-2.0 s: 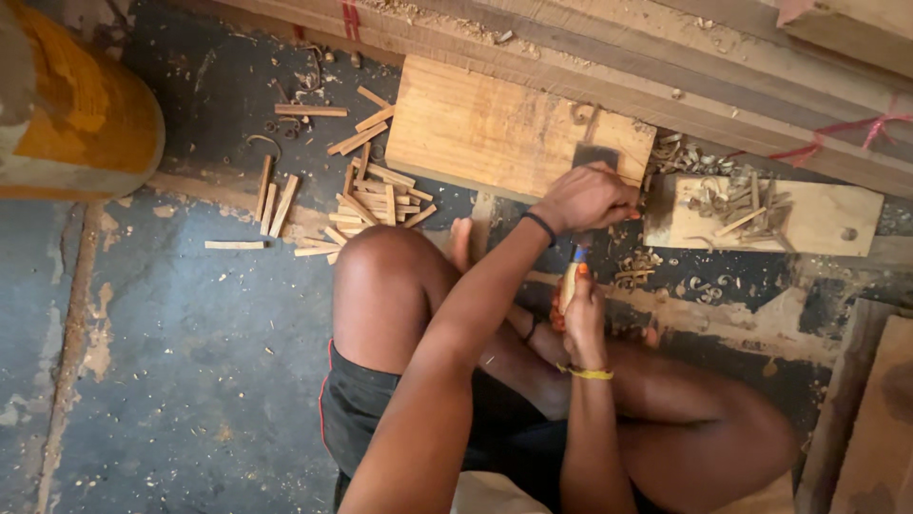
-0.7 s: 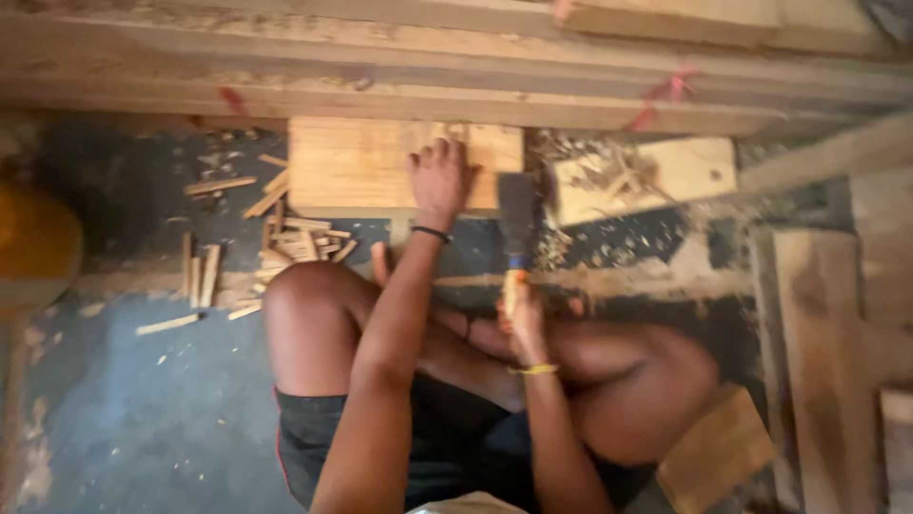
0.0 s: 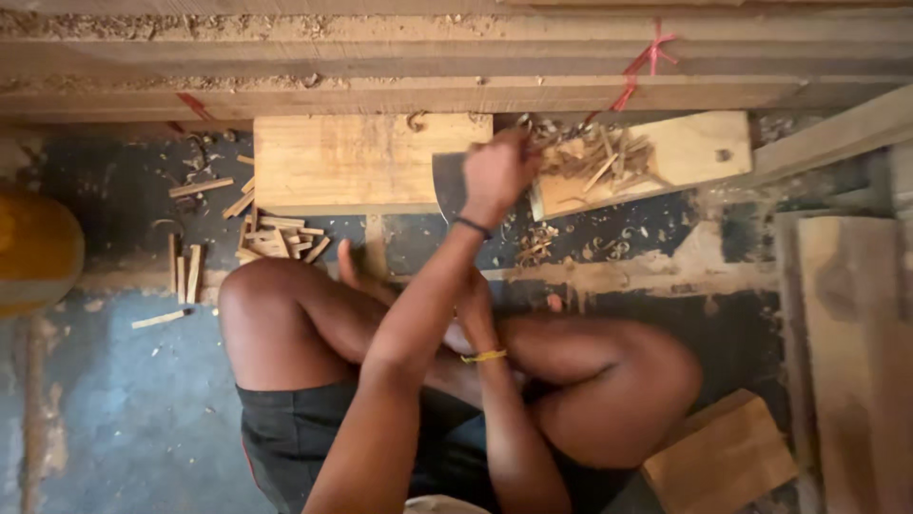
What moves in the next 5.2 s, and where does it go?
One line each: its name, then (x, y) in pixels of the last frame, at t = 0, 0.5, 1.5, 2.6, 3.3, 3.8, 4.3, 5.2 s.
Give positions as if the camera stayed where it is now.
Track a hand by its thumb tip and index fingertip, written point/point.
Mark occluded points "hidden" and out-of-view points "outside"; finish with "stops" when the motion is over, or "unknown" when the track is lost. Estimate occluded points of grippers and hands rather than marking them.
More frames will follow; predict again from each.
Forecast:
wide-blade chisel with wooden handle: (458, 221) (432, 231) (428, 231) (426, 220) (437, 237) (466, 225) stops
thin wooden stick: (528, 146) (597, 138) hidden hidden hidden hidden hidden hidden
thin wooden stick: (173, 264) (173, 264) (173, 264) (149, 278) (304, 210) (425, 153) (401, 150) (426, 153)
left hand: (535, 154)/(518, 139) (604, 148)/(588, 143) (180, 377)/(177, 376) (125, 289)/(124, 288) (271, 234)/(265, 227) (413, 149)/(400, 150) (385, 143)/(385, 134) (410, 156)/(416, 149)
right hand: (456, 267)/(453, 279) (449, 266)/(450, 272) (436, 258)/(435, 272) (423, 247)/(427, 259) (444, 260)/(441, 273) (465, 250)/(459, 266) (472, 253)/(465, 269) (464, 256)/(458, 270)

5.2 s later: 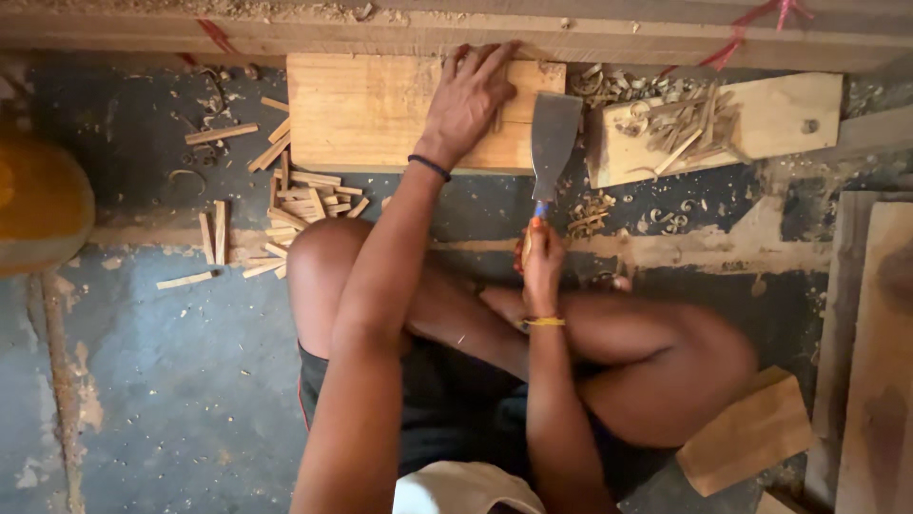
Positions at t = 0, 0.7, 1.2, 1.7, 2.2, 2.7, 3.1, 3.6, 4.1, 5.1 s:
wide-blade chisel with wooden handle: (544, 193) (552, 209) (551, 217) (527, 227) (527, 230) (524, 227) (517, 216) (503, 181) (509, 195) (510, 161)
left hand: (500, 101)/(506, 93) (502, 141)/(499, 66) (563, 191)/(556, 119) (580, 228)/(567, 217) (581, 228)/(556, 216) (576, 219)/(556, 207) (568, 205)/(537, 195) (550, 159)/(524, 151) (563, 195)/(539, 180) (578, 128)/(561, 125)
right hand: (539, 221)/(526, 234) (547, 240)/(542, 246) (557, 247)/(541, 254) (541, 266)/(525, 273) (543, 263)/(527, 269) (540, 260)/(524, 271) (523, 248)/(511, 263) (505, 205)/(497, 225) (521, 223)/(507, 244) (517, 194)/(508, 218)

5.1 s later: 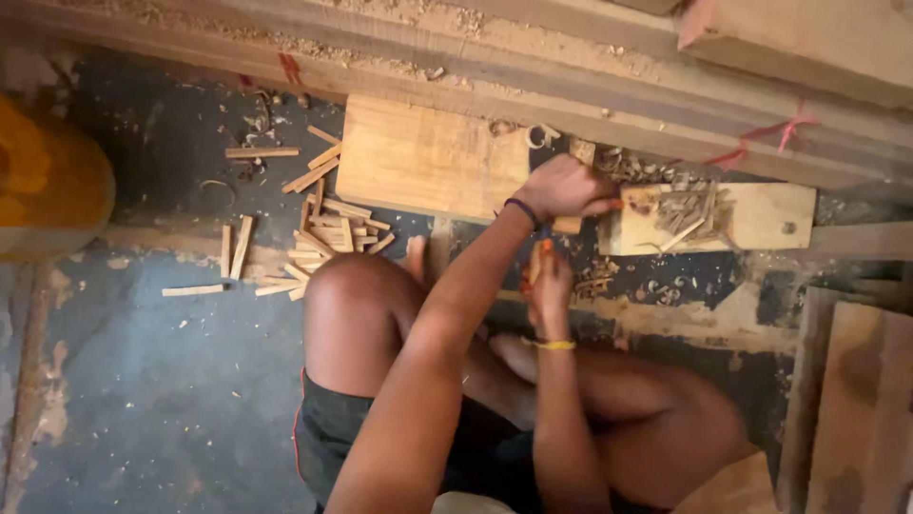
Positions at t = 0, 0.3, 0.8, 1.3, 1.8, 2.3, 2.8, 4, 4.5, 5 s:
wide-blade chisel with wooden handle: (548, 221) (629, 224) (615, 273) (597, 276) (566, 295) (560, 288) (556, 277) (549, 246) (548, 223) (556, 215)
left hand: (620, 206)/(601, 199) (642, 243)/(620, 231) (591, 237)/(588, 210) (545, 199)/(539, 158) (610, 291)/(610, 262) (611, 288)/(584, 279) (601, 260)/(594, 258) (593, 235)/(573, 231) (597, 208)/(568, 206) (603, 217)/(583, 207)
right hand: (548, 252)/(534, 272) (622, 263)/(590, 267) (615, 300)/(597, 309) (599, 305)/(582, 314) (573, 324)/(555, 329) (570, 319)/(553, 327) (559, 303)/(544, 315) (548, 275)/(534, 291) (546, 246)/(534, 264) (564, 247)/(544, 260)

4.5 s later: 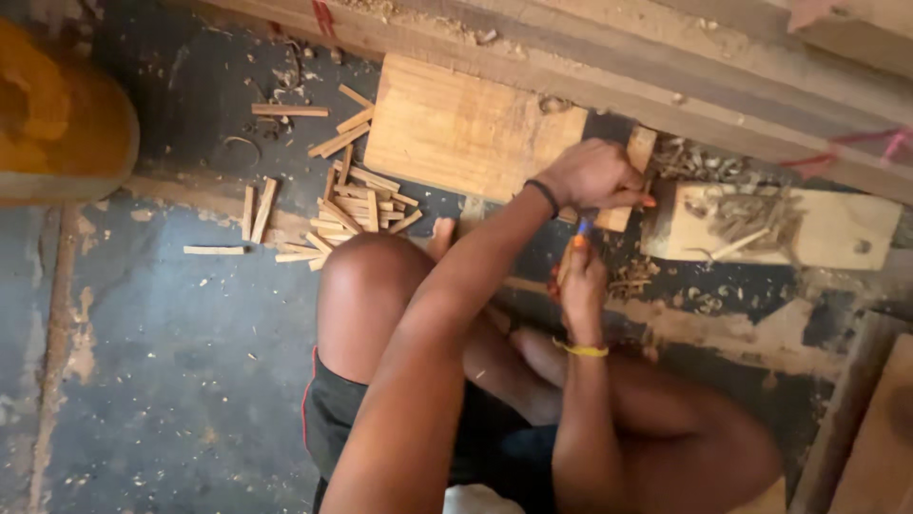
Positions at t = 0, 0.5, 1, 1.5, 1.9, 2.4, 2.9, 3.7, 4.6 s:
wide-blade chisel with wooden handle: (589, 207) (600, 199) (639, 252) (618, 263) (617, 261) (609, 270) (594, 278) (573, 243) (601, 200)
left hand: (650, 196)/(615, 190) (658, 209)/(635, 195) (592, 189)/(599, 142) (595, 197)/(588, 153) (589, 186)/(581, 147) (646, 233)/(648, 164) (659, 299)/(631, 280) (634, 250)/(594, 234) (657, 233)/(644, 222)
right hand: (583, 233)/(567, 250) (603, 235)/(579, 247) (634, 287)/(609, 291) (615, 294)/(596, 304) (615, 291)/(596, 301) (608, 304)/(587, 311) (595, 308)/(577, 314) (566, 276)/(550, 287) (601, 236)/(577, 260)

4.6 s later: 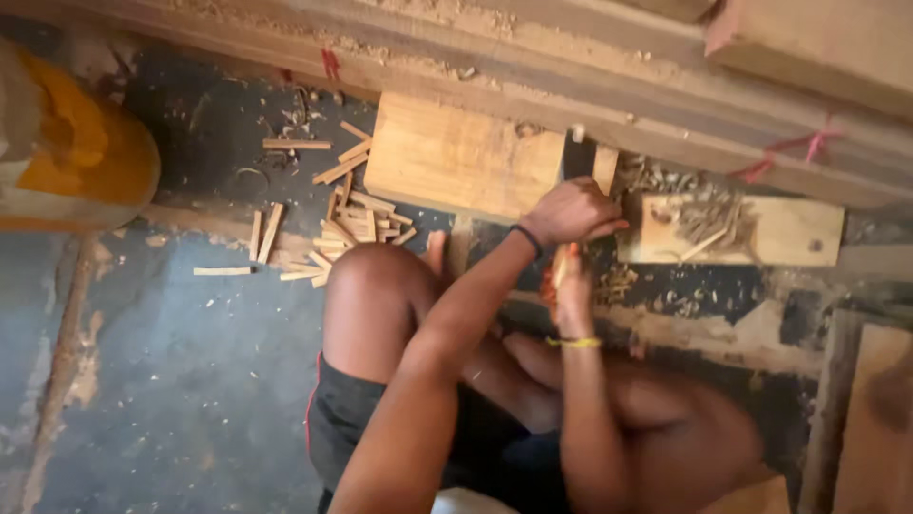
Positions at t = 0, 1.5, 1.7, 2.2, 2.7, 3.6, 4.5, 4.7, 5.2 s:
wide-blade chisel with wooden handle: (569, 221) (563, 275) (557, 273) (554, 272) (553, 259) (563, 214) (594, 244) (586, 258) (590, 263)
thin wooden stick: (558, 158) (558, 158) (558, 158) (558, 158) (558, 158) hidden (568, 177) (560, 174) (558, 176)
left hand: (618, 241)/(607, 234) (601, 275)/(593, 269) (597, 270)/(583, 264) (595, 265)/(582, 256) (596, 249)/(581, 241) (604, 204)/(599, 200) (561, 223)/(559, 187) (556, 220)/(555, 184) (554, 212)/(544, 190)
right hand: (575, 255)/(557, 279) (567, 305)/(552, 320) (561, 306)/(547, 324) (553, 300)/(542, 316) (552, 285)/(541, 303) (561, 233)/(546, 256) (599, 270)/(573, 283) (583, 280)/(565, 294) (595, 298)/(573, 305)

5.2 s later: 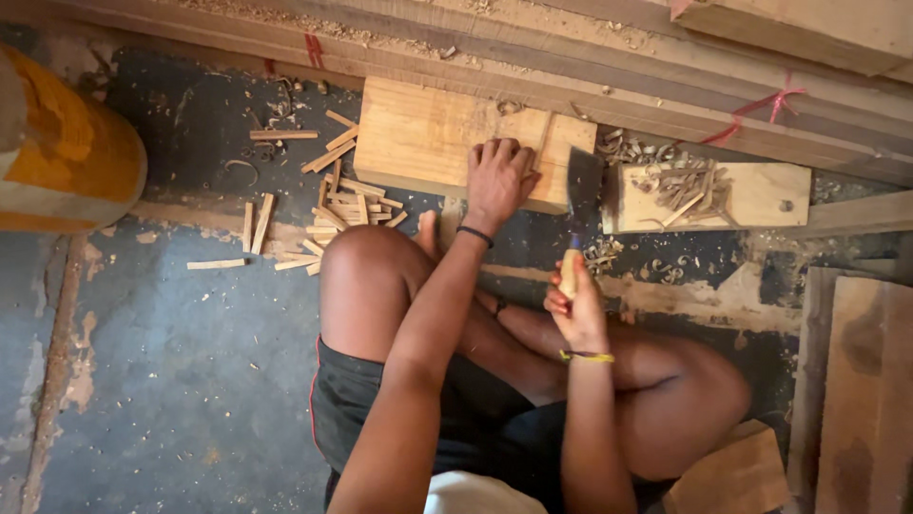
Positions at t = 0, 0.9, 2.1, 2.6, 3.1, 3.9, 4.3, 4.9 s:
wide-blade chisel with wooden handle: (576, 226) (584, 250) (549, 242) (539, 222) (538, 192) (594, 220) (570, 248) (567, 237)
left hand: (538, 177)/(528, 155) (601, 208)/(594, 154) (595, 228)/(571, 226) (581, 205)/(561, 202) (576, 187)/(579, 187) (649, 210)/(627, 204) (614, 238)/(602, 235) (610, 224)/(591, 224)
right hand: (582, 259)/(562, 268) (594, 282)/(572, 293) (555, 272)/(541, 285) (538, 247)/(525, 264) (541, 225)/(526, 243) (596, 238)/(569, 255) (584, 277)/(567, 294) (583, 268)/(565, 284)

